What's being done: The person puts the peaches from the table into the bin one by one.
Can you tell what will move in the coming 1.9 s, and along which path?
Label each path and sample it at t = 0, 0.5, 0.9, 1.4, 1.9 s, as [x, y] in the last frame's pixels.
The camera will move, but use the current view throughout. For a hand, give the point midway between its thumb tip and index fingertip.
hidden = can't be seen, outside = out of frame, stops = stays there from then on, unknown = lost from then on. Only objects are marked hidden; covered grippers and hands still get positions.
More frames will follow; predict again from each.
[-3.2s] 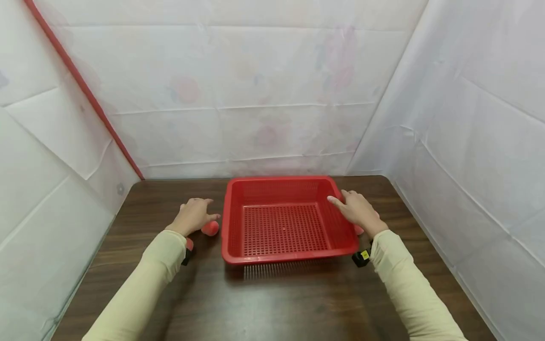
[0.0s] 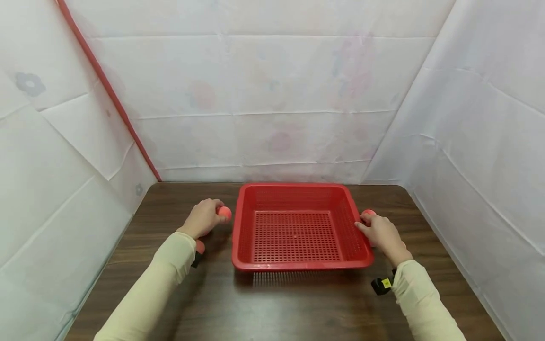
pink peach: [223, 214] [227, 200] [234, 194] [246, 189] [255, 182]
left hand: [217, 212] [221, 199] [227, 194] [239, 189] [251, 182]

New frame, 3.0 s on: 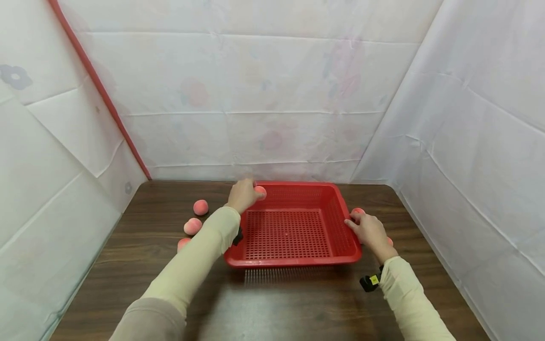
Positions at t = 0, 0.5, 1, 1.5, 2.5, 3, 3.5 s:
pink peach: [259, 193] [260, 200] [257, 209] hidden hidden hidden [250, 211]
left hand: [253, 193] [249, 200] [248, 206] [248, 208] [246, 203] stops

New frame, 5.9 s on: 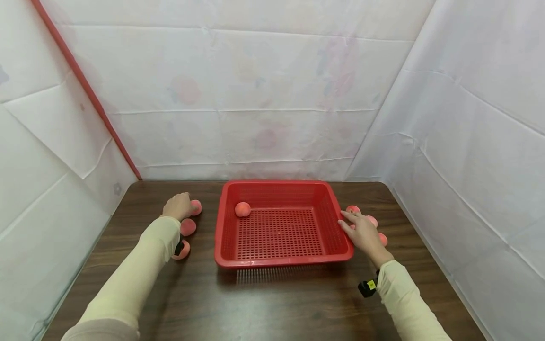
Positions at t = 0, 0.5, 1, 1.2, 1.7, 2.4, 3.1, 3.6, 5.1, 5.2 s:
pink peach: [195, 207] [195, 208] [195, 208] [195, 208] [195, 205] [195, 201] [197, 197] [198, 193] [215, 179] [215, 178]
left hand: [182, 202] [187, 202] [187, 205] [186, 206] [186, 203] [185, 199] [189, 194] [190, 192] [208, 178] [210, 177]

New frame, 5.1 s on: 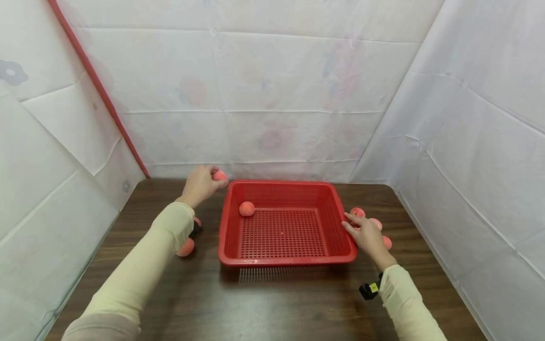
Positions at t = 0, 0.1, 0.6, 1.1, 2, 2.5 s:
pink peach: [220, 178] [221, 177] [228, 177] [235, 175] [251, 175] [259, 182]
left hand: [214, 177] [215, 176] [222, 175] [228, 173] [248, 174] [255, 181]

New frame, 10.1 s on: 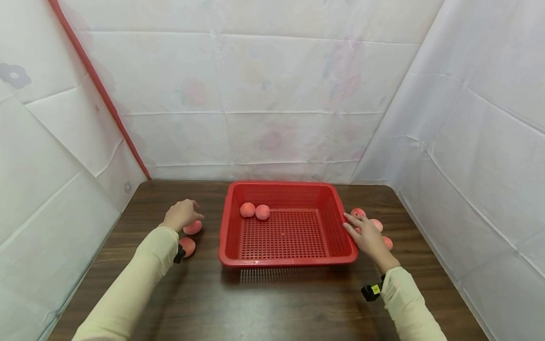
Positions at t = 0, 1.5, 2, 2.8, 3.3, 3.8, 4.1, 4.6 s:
pale pink peach: [193, 226] [193, 221] [196, 212] [214, 193] [230, 187] [241, 185] [248, 186] [260, 187]
left hand: [192, 214] [186, 219] [191, 208] [207, 187] [224, 182] [237, 180] [243, 181] [256, 185]

